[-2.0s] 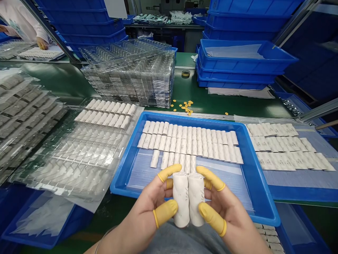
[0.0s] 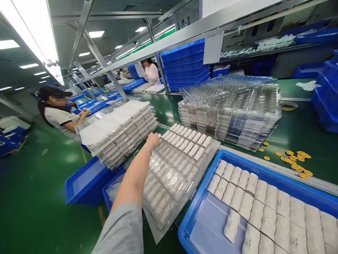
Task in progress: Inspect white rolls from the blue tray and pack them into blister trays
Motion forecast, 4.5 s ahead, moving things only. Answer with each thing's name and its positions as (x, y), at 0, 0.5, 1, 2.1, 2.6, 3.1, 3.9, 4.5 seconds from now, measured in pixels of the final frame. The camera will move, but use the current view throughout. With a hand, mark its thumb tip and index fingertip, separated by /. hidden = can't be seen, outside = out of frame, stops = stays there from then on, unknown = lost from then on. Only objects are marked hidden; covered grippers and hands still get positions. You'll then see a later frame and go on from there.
white quilted roll: (155, 138) (157, 142) (158, 147) stops
white quilted roll: (159, 140) (161, 142) (162, 150) stops
left hand: (161, 141)/(159, 138) (163, 146)/(161, 142) (188, 157)/(186, 150) unknown

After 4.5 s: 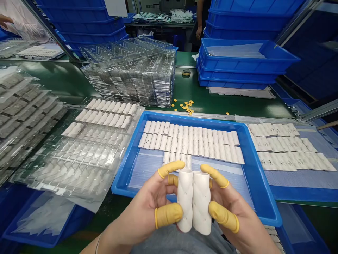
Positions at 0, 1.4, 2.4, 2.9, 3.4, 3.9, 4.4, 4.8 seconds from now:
white quilted roll: (185, 200) (184, 206) (184, 200) (183, 196) (186, 207) (180, 198) (176, 184) (186, 192)
white quilted roll: (202, 202) (205, 208) (200, 201) (202, 198) (207, 211) (203, 208) (204, 184) (203, 191)
left hand: (180, 207)/(181, 165) (180, 219)/(182, 168) (185, 221)/(181, 165) (186, 207)/(189, 175) (190, 214)/(200, 195) (183, 204)/(189, 187) (179, 183)/(179, 171) (190, 201)/(188, 169)
right hand: (213, 201)/(203, 167) (219, 218)/(204, 172) (213, 220)/(204, 168) (196, 208)/(201, 177) (198, 213)/(199, 195) (198, 213)/(202, 198) (201, 195)/(214, 183) (206, 200)/(211, 169)

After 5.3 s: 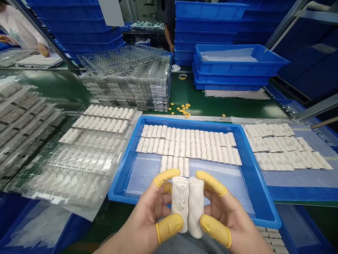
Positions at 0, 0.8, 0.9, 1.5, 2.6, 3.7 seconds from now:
white quilted roll: (180, 204) (175, 208) (176, 207) (179, 206) (182, 208) (171, 210)
left hand: (181, 220)/(179, 174) (180, 225)/(177, 172) (176, 219)/(173, 170) (177, 218)/(177, 172) (182, 228)/(179, 174) (184, 213)/(189, 194)
right hand: (204, 220)/(197, 175) (200, 225)/(196, 176) (202, 219)/(197, 174) (206, 214)/(198, 175) (201, 223)/(196, 173) (193, 206)/(187, 194)

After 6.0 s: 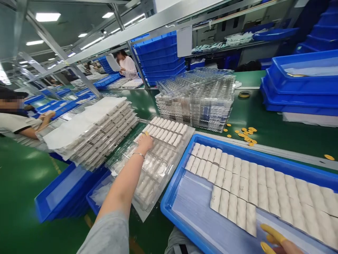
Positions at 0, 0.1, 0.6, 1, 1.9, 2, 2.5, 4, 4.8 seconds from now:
white quilted roll: (215, 198) (215, 198) (216, 199) (218, 210) outside outside outside outside outside
white quilted roll: (251, 219) (251, 219) (254, 224) (259, 229) outside outside outside outside outside
left hand: (155, 140)/(152, 136) (164, 143)/(161, 138) (226, 207)/(223, 195) (229, 215)/(227, 199) outside/(278, 253) outside/(276, 251) outside/(283, 251) outside/(277, 245) outside

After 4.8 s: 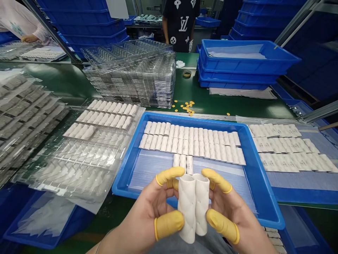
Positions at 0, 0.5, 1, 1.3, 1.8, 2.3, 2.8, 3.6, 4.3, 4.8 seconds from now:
white quilted roll: (187, 209) (181, 205) (176, 202) (178, 200) (181, 198) (182, 196) (182, 197) (184, 194) (187, 200) (182, 196)
white quilted roll: (201, 205) (196, 201) (191, 198) (193, 198) (195, 195) (195, 193) (197, 197) (199, 196) (201, 198) (198, 196)

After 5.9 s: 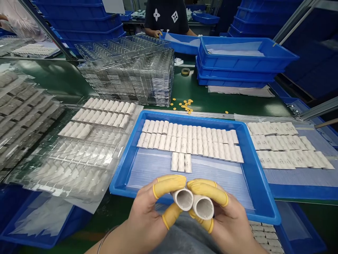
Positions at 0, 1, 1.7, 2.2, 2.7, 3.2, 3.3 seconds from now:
white quilted roll: (183, 198) (174, 181) (180, 187) (181, 201) stops
white quilted roll: (202, 206) (199, 190) (196, 190) (196, 199) (199, 204) stops
left hand: (182, 204)/(185, 186) (178, 190)/(169, 179) (183, 196)/(183, 175) (181, 213)/(176, 166) (181, 218)/(177, 166) (181, 214)/(179, 168) (180, 212)/(177, 166)
right hand: (191, 209)/(192, 193) (198, 197)/(207, 190) (196, 203)/(195, 176) (202, 214)/(203, 169) (206, 224)/(200, 172) (209, 209)/(203, 168) (210, 208)/(203, 168)

